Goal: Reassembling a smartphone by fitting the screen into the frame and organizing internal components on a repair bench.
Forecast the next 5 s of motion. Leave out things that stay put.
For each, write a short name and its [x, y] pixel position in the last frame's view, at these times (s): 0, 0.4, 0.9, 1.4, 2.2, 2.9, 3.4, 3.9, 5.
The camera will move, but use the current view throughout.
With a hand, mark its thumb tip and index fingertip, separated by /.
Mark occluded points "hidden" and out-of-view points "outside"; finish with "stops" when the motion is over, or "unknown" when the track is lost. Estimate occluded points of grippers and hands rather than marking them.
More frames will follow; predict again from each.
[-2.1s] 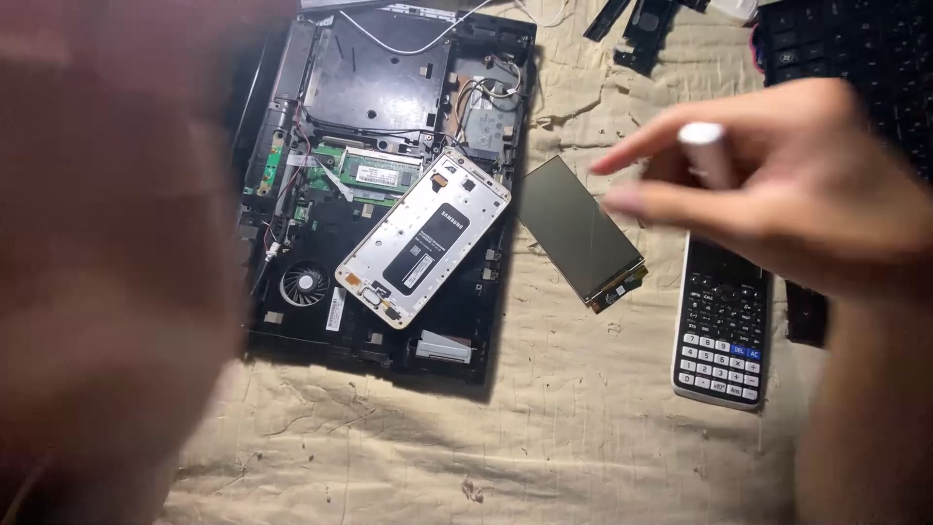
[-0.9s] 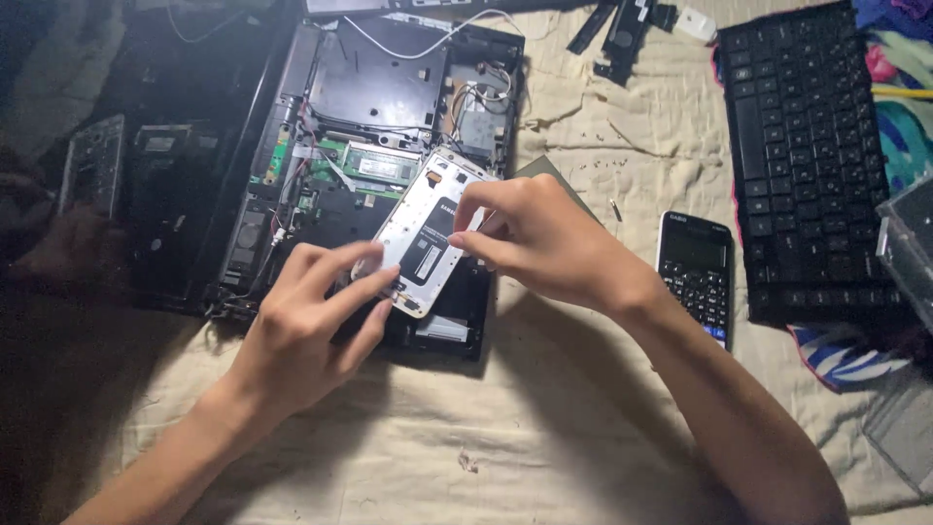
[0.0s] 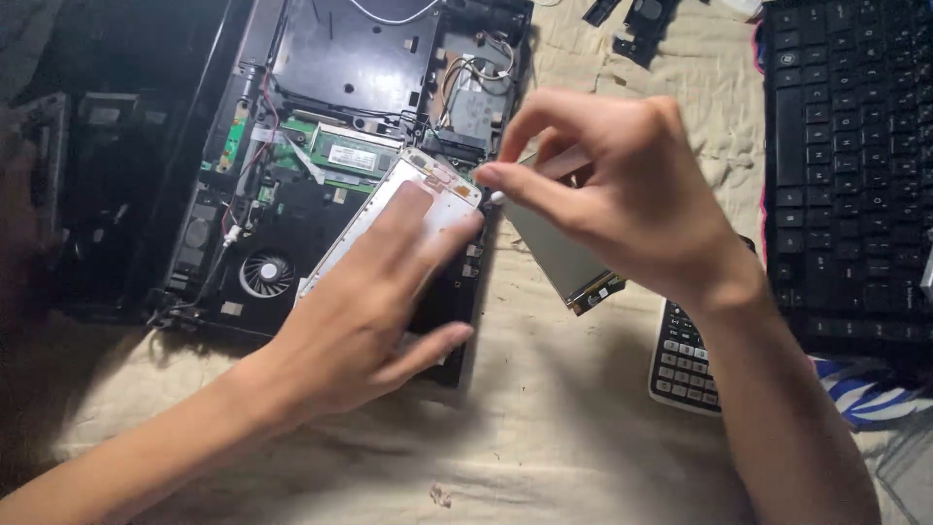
pink Samsung phone body: [391, 233] [396, 244] [380, 245] [368, 245] [393, 269] [393, 269] [407, 302] [407, 317] [371, 276]
white precision screwdriver: [542, 172] [520, 178] [500, 181] [500, 179] [522, 185] [516, 316] stops
left hand: [461, 315]/[456, 214] [378, 224]/[402, 182] [328, 200]/[375, 159] [309, 174]/[355, 142] [258, 147]/[355, 144] [336, 191]/[366, 159] [429, 315]/[427, 206] [438, 343]/[417, 214] [297, 288]/[451, 249]
right hand: [478, 177]/[507, 175] [465, 191]/[502, 187] [471, 182]/[487, 170] [472, 180]/[483, 169] [487, 168]/[491, 166] [468, 240]/[511, 260] [447, 257]/[474, 227] [447, 276]/[465, 231] [455, 214]/[450, 185]

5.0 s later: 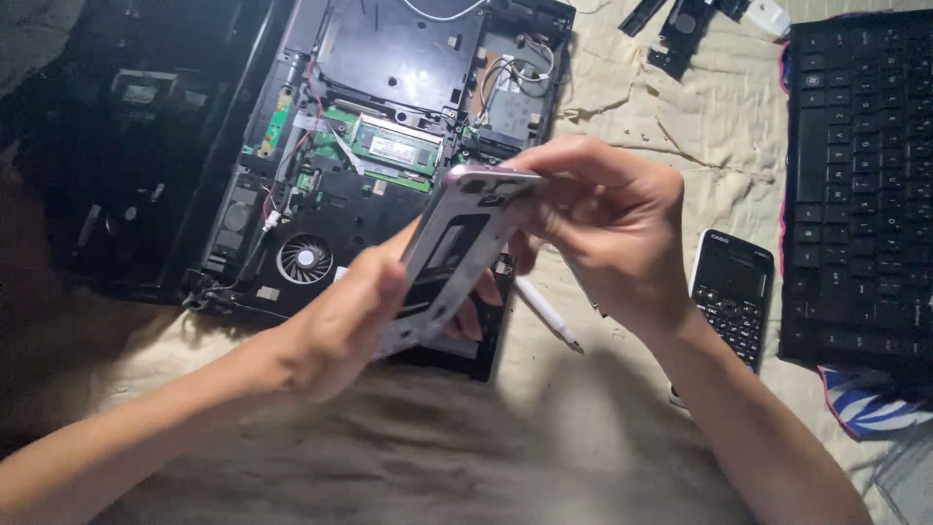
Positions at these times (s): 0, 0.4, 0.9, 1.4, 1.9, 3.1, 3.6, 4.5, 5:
pink Samsung phone body: [449, 260] [537, 214] [520, 214] [541, 202] [523, 181] [506, 177] [506, 175] [501, 169] [497, 169]
pink phone back cover: hidden [447, 214] [446, 211] [443, 200] [440, 198] [430, 208] [427, 202] stops
left hand: [395, 266]/[505, 240] [459, 290]/[453, 155] [462, 261]/[436, 159] [420, 234]/[409, 144] [466, 258]/[430, 159] [478, 270]/[434, 150] [477, 257]/[444, 150] [471, 265]/[436, 148] [461, 263]/[436, 143]
right hand: [516, 205]/[511, 177] [550, 165]/[513, 169] [518, 160]/[490, 181] [538, 140]/[501, 166] [539, 152]/[496, 191] [507, 180]/[489, 218] [509, 181]/[489, 219] [506, 184]/[492, 224] [499, 186]/[488, 223]

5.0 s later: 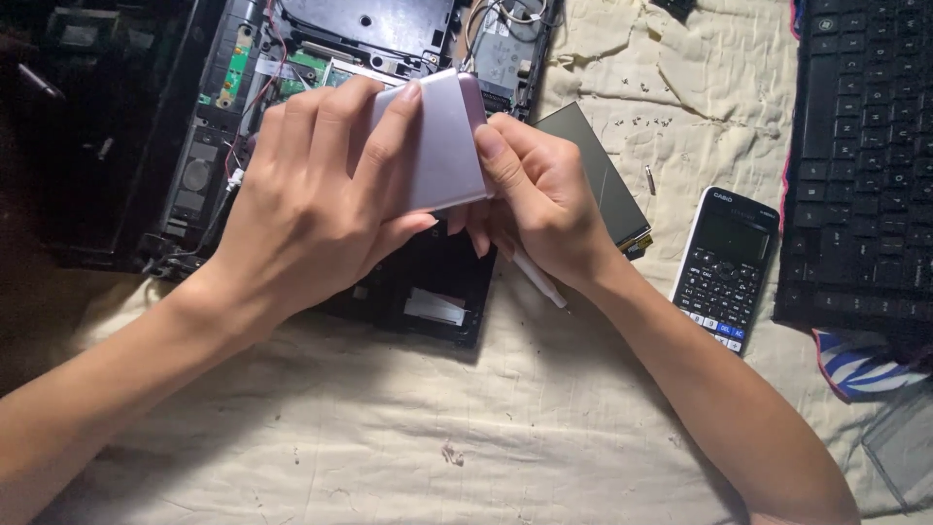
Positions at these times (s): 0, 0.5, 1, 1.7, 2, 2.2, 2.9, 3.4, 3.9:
pink Samsung phone body: [477, 117] [466, 119] [382, 222] [360, 206] [371, 209] [394, 204] [403, 185] [418, 165] [401, 177]
pink phone back cover: [397, 155] [392, 149] [375, 125] [322, 61] [320, 125] [335, 152] [311, 147] [324, 147] [323, 129]
small pink SIM tray: hidden hidden hidden hidden [347, 157] [362, 184] [358, 164] [367, 172] [363, 162]
left hand: [440, 225]/[410, 89] [426, 220]/[401, 82] [408, 201]/[375, 45] [262, 134]/[337, 54] [233, 77]/[378, 136] [265, 71]/[407, 143] [214, 40]/[387, 103] [237, 48]/[405, 119] [237, 48]/[400, 125]
right hand: [481, 138]/[471, 182] [466, 146]/[455, 182] [452, 173]/[430, 197] [447, 165]/[443, 207] [447, 164]/[448, 207] [447, 162]/[453, 206] [452, 150]/[435, 167] [455, 144]/[437, 121] [433, 183]/[432, 110]

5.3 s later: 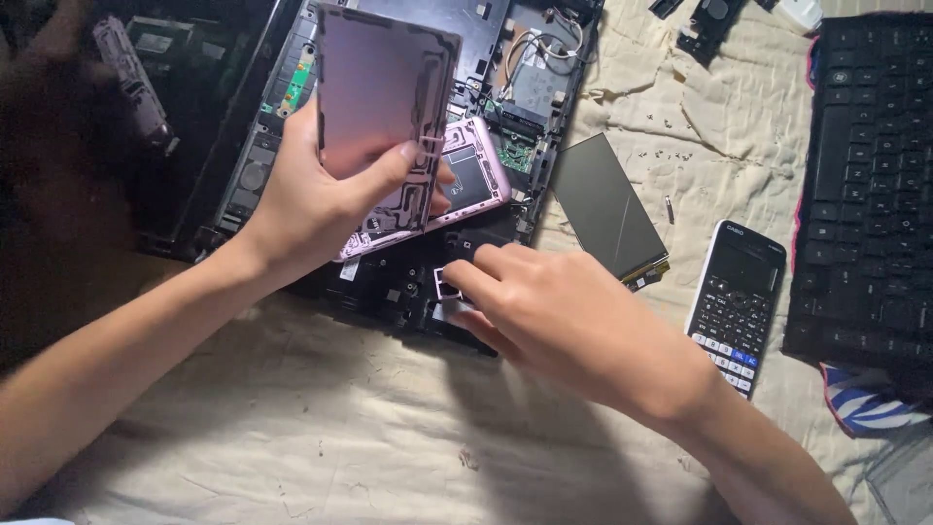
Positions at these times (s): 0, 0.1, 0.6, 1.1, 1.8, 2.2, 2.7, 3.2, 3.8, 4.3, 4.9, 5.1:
pink phone back cover: [382, 120] [386, 122] [393, 120] [401, 121] [425, 147] [432, 161] [475, 178] [468, 175] [454, 174] [446, 172] [456, 171] [459, 174]
long pink two-slot SIM tray: [445, 283] [442, 279] [452, 278] [461, 278] [499, 169] [581, 148] [680, 123] [776, 99] [796, 97] [775, 103] [770, 98] [770, 95]
small pink SIM tray: [430, 146] [434, 149] [439, 151] [446, 151] [463, 182] [471, 194] [519, 215] [765, 110] [789, 102] [770, 107] stops
left hand: [417, 145]/[410, 117] [419, 150]/[414, 119] [425, 153]/[412, 127] [430, 155]/[440, 141] [453, 183]/[432, 174] [462, 189]/[436, 173] [462, 207]/[449, 173] [453, 196]/[442, 171] [440, 195]/[428, 172] [438, 193]/[429, 166] [440, 195]/[430, 170] [443, 197]/[432, 173]
right hand: [455, 317]/[474, 297] [453, 319]/[461, 282] [452, 308]/[469, 291] [459, 294]/[468, 285] [502, 179]/[493, 160] [478, 201]/[474, 209] [519, 231]/[528, 233] [770, 98]/[771, 109] [794, 94]/[779, 113] [777, 96]/[756, 116] [794, 75]/[760, 112] [792, 72]/[762, 109]

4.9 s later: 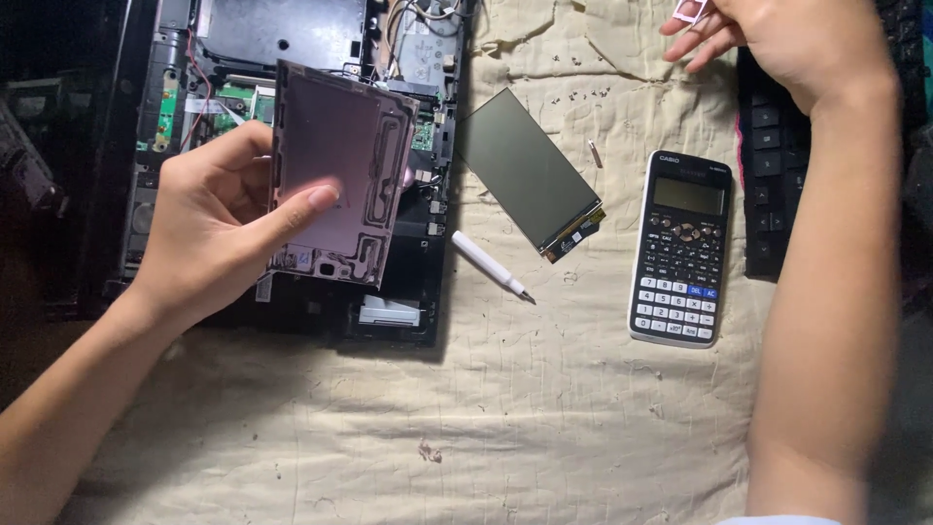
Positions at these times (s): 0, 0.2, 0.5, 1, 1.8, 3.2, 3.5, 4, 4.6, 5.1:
pink phone back cover: [341, 172] [344, 174] [347, 175] [344, 175] [348, 173] [347, 175] [348, 178] [347, 179] [359, 182] [380, 185]
long pink two-slot SIM tray: [690, 10] [687, 7] [668, 7] outside hidden [673, 55] [675, 47] [681, 16] [662, 30] [640, 46]
small pink SIM tray: [698, 22] [695, 20] [661, 16] [631, 34] [627, 36] [672, 62] [672, 55] hidden hidden hidden
left hand: [330, 200]/[314, 177] [331, 202]/[316, 180] [332, 203]/[312, 186] [331, 199]/[309, 185] [332, 200]/[310, 184] [331, 201]/[306, 191] [329, 202]/[309, 191] [323, 193]/[306, 187] [322, 188]/[332, 170] [331, 200]/[339, 210]
right hand: outside/[678, 28] outside/[678, 25] outside/[675, 13] outside [631, 26]/[632, 23] [690, 30]/[706, 30] [705, 26]/[707, 31] outside/[714, 1] [548, 59]/[532, 53] [427, 154]/[434, 160]

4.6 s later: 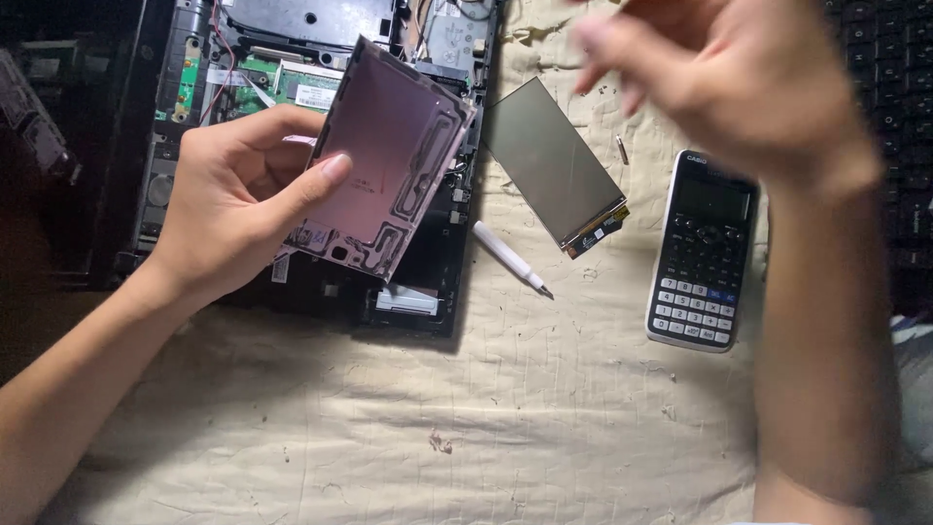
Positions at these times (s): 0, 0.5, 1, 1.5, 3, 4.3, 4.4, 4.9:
pink phone back cover: [383, 160] [407, 165] [416, 148] [385, 128] [396, 133] stops
long pink two-slot SIM tray: [700, 22] [681, 36] stops
left hand: [346, 165]/[356, 147] [355, 177]/[362, 188] [336, 166]/[355, 134] [353, 177]/[298, 57] [353, 192]/[337, 132] [349, 192]/[360, 126] [348, 194]/[358, 127] [352, 192]/[362, 156]
right hand: [589, 43]/[572, 35] [459, 135]/[465, 141] [505, 113]/[491, 77] [478, 169]/[474, 85] [482, 168]/[485, 99] [482, 163]/[475, 114] [482, 161]/[470, 109] [481, 170]/[465, 131]

